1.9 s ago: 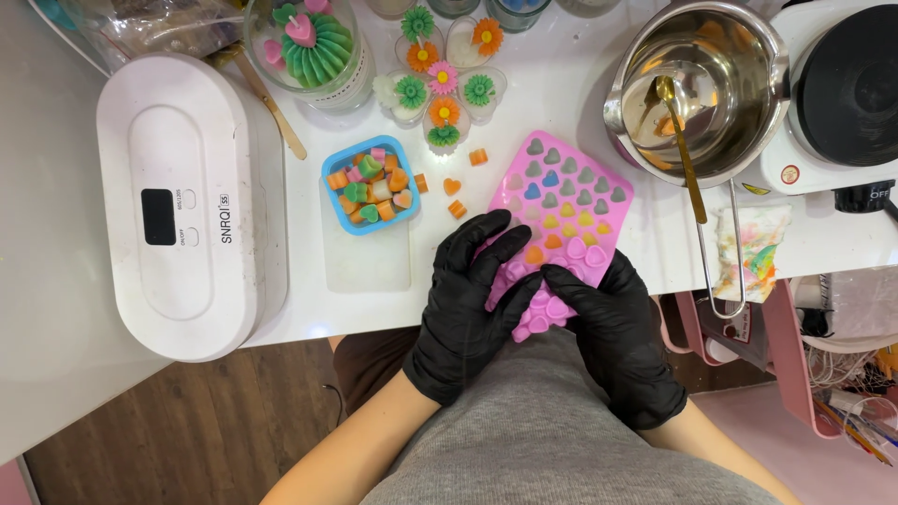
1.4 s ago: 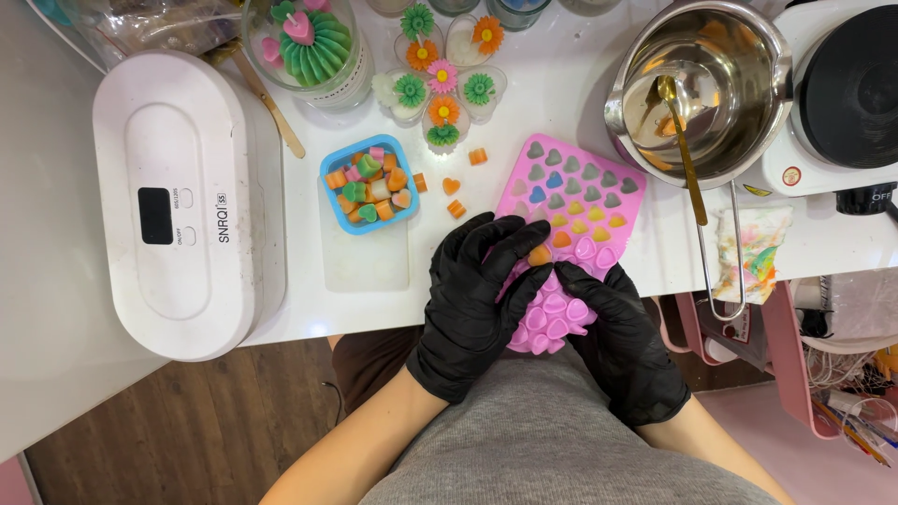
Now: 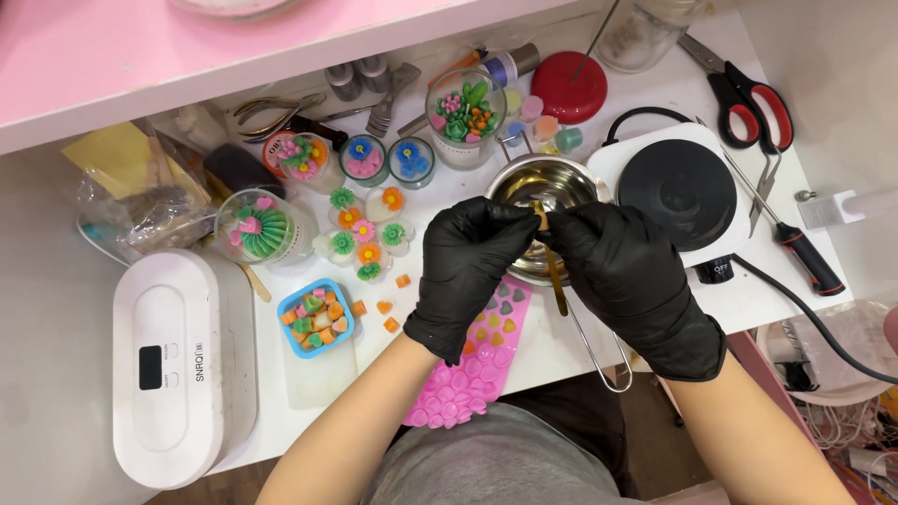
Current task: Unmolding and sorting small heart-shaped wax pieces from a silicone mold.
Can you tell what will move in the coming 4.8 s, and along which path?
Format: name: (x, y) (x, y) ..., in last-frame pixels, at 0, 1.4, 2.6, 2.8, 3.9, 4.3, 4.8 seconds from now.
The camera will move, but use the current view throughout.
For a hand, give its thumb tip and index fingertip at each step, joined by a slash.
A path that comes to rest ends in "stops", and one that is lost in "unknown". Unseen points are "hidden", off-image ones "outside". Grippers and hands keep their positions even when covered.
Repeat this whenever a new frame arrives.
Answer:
pink silicone heart mold: (474, 353) (474, 353) (474, 353) (474, 353) (444, 351) stops
orange wax heart: (542, 220) hidden (288, 301) (275, 293) stops
blue wax heart: hidden hidden (438, 298) (438, 298) (445, 318) (448, 320) (442, 315)
blue wax heart: hidden hidden (449, 286) (449, 286) (451, 302) stops
left hand: (527, 228)/(520, 221) (521, 200)/(511, 190) (273, 305)/(264, 292) (268, 315)/(254, 300) (439, 385)/(405, 390) (438, 382)/(416, 392) (431, 381)/(414, 385)
right hand: (565, 236)/(558, 216) (547, 222)/(543, 190) (593, 175)/(556, 190) (579, 252)/(557, 254) (458, 383)/(448, 365) (446, 398)/(443, 361) (446, 399)/(441, 357)

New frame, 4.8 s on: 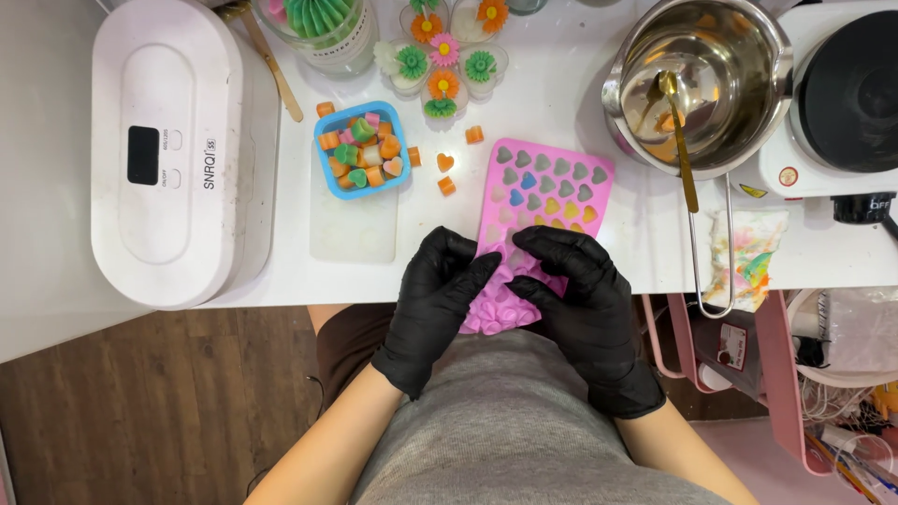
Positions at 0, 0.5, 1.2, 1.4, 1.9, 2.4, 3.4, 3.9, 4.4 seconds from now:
pink silicone heart mold: (533, 233) (535, 232) (516, 238) (524, 227) (514, 240) (519, 241) (510, 246) (516, 244) (524, 252)
whitish wax heart: (521, 261) (534, 267) (481, 134) stops
whitish wax heart: hidden hidden hidden (519, 235) (553, 202) (502, 170) (401, 107) stops
whitish wax heart: hidden hidden hidden hidden hidden hidden hidden (543, 236) (516, 118)
blue wax heart: (515, 198) (514, 198) hidden hidden hidden hidden (502, 213) (509, 199) (520, 222)
blue wax heart: (528, 181) (528, 181) (528, 177) hidden hidden hidden (512, 195) (518, 183) (520, 200)
left hand: (492, 266)/(473, 266) (493, 254)/(480, 257) (477, 249)/(469, 242) (484, 250)/(472, 252) (486, 244)/(477, 239) (485, 252)/(482, 237) (493, 261)/(460, 255) (488, 239)/(493, 228) (505, 260)/(487, 238)
right hand: (510, 289)/(523, 240) (511, 284)/(523, 239) (522, 228)/(530, 189) (498, 260)/(508, 206) (532, 224)/(530, 193) (493, 258)/(489, 199) (550, 217)/(550, 168) (519, 257)/(524, 218) (531, 181)/(524, 127)

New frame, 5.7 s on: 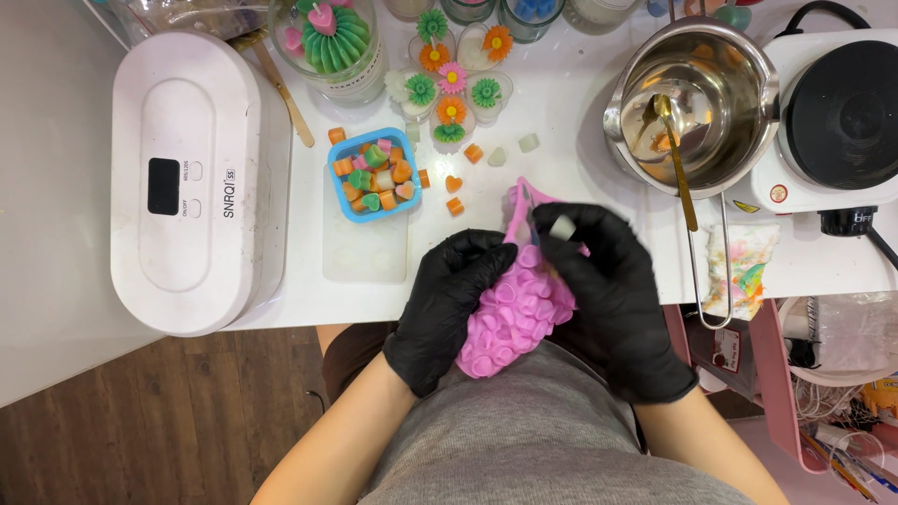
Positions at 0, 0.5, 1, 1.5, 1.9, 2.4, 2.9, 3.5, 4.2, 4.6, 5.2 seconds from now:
whitish wax heart: (563, 227) (527, 162) stops
whitish wax heart: hidden hidden (558, 229) (515, 111) stops
yellow wax heart: hidden hidden hidden hidden (556, 259) (573, 222) (480, 171) stops
whitish wax heart: hidden hidden hidden hidden hidden hidden hidden (510, 237) (526, 209) (513, 173) (513, 173)
left hand: (506, 261)/(509, 255) (503, 269)/(472, 267) (508, 261)/(505, 252) (523, 263)/(514, 255) (511, 254)/(500, 232) (519, 263)/(517, 246) (497, 254)/(492, 247) (484, 255)/(491, 236) (504, 254)/(509, 238) (492, 241)/(502, 231) (496, 241)/(503, 227)
right hand: (547, 255)/(549, 222) (543, 257)/(551, 198) (542, 259)/(540, 219) (575, 210)/(571, 173) (536, 283)/(553, 236) (566, 246)/(561, 222) (506, 268)/(506, 208) (504, 275)/(507, 210) (533, 216)/(516, 202) (520, 235)/(514, 204) (527, 237)/(535, 215)

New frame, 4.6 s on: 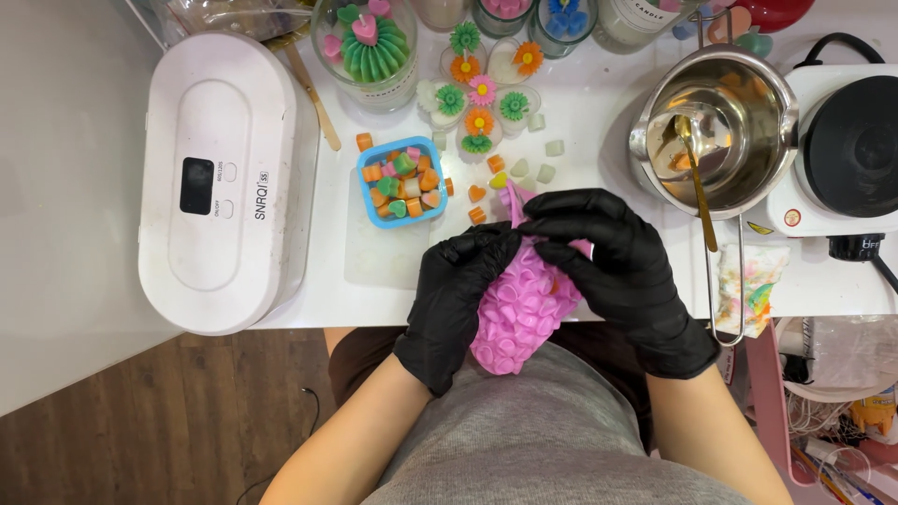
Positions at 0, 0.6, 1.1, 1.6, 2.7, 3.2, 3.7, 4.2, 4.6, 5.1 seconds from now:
blue wax heart: hidden hidden hidden (517, 242) (517, 241) hidden hidden hidden (556, 245) (551, 171)
blue wax heart: hidden hidden hidden (525, 228) (528, 226) (532, 227) (540, 225) (547, 225) (542, 229) (535, 232)
left hand: (509, 249)/(518, 239) (514, 249)/(521, 235) (494, 256)/(497, 247) (483, 255)/(492, 243) (487, 249)/(495, 242) (489, 247)/(501, 246) (513, 256)/(504, 245) (510, 257)/(509, 244) (514, 262)/(511, 252) (533, 265)/(505, 272)
right hand: (541, 245)/(538, 214) (546, 247)/(556, 226) (794, 144)/(799, 149) (777, 137)/(789, 144) (781, 127)/(752, 127) outside outside/(881, 416) (567, 290)/(572, 266) (542, 275)/(557, 222) (578, 211)/(582, 164)

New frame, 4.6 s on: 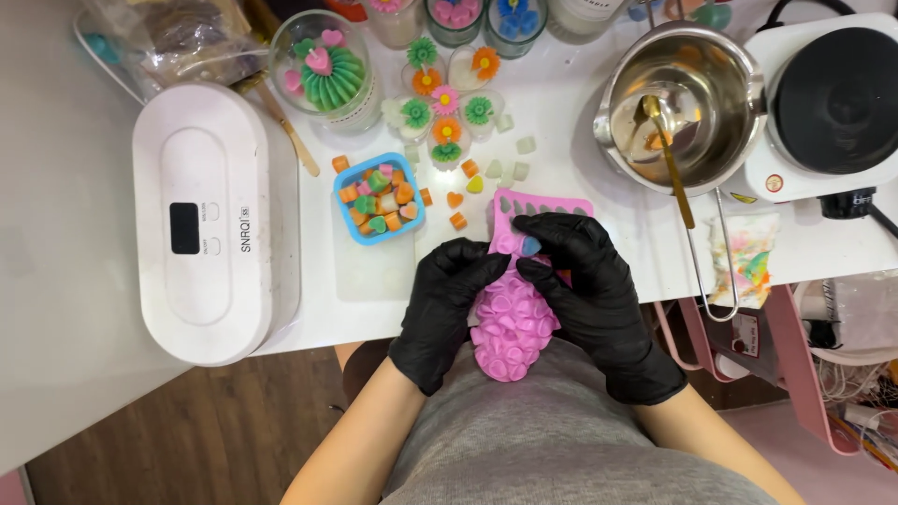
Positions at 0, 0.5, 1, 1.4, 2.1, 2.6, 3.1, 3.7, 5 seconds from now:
pink silicone heart mold: (516, 289) (525, 290) (517, 288) (517, 292) (510, 300) (507, 302) (498, 296) (494, 306) (505, 295)
blue wax heart: (530, 245) (514, 175) (498, 153) stops
grey wax heart: hidden hidden (532, 257) (543, 248) (481, 183) stops
grey wax heart: hidden hidden hidden hidden (520, 236) (516, 154) stops
left hand: (496, 267)/(492, 257) (513, 267)/(487, 277) (507, 271)/(468, 277) (503, 269)/(493, 238) (497, 265)/(480, 272) (493, 273)/(472, 268) (488, 263)/(466, 249) (478, 253)/(476, 236) (489, 251)/(462, 239)
right hand: (520, 276)/(525, 223) (547, 210)/(544, 163) (526, 288)/(545, 231) (538, 268)/(543, 237) (519, 262)/(515, 207) (521, 254)/(516, 224) (508, 243)/(501, 200) (486, 254)/(484, 209) (534, 203)/(520, 162)

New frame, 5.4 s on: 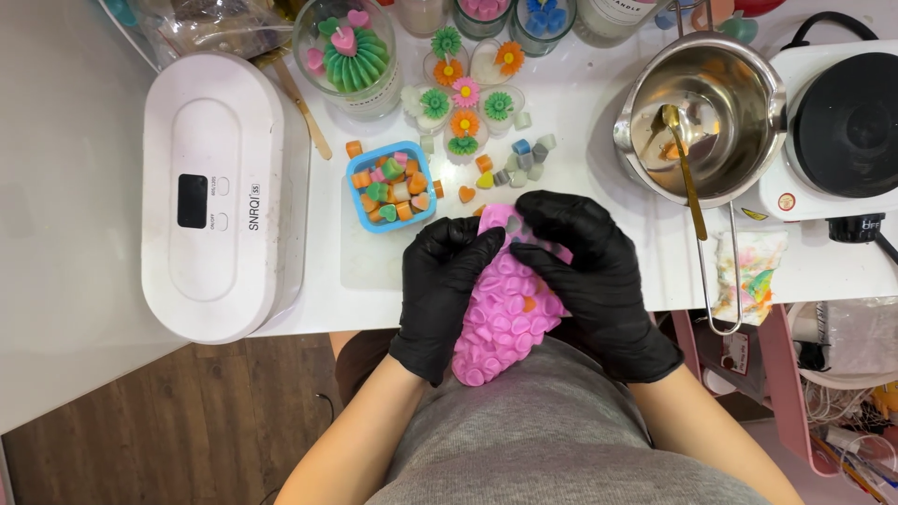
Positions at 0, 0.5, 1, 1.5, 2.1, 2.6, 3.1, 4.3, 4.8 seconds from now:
grey wax heart: (514, 224) (546, 216) (510, 165) stops
blue wax heart: hidden hidden (508, 242) (544, 230) (484, 195) stops
grey wax heart: hidden hidden hidden hidden (526, 226) (552, 215) (499, 142) stops
left hand: (495, 242)/(474, 249) (498, 242)/(476, 255) (486, 238)/(470, 240) (488, 232)/(480, 248) (498, 241)/(466, 246) (499, 246)/(475, 207) (495, 240)/(464, 242) (518, 248)/(498, 219) (499, 232)/(490, 213)
right hand: (519, 254)/(530, 201) (532, 242)/(533, 209) (520, 262)/(534, 203) (528, 252)/(529, 220) (522, 256)/(531, 212) (548, 234)/(549, 207) (545, 242)/(552, 206) (563, 194)/(561, 151) (519, 250)/(529, 201)

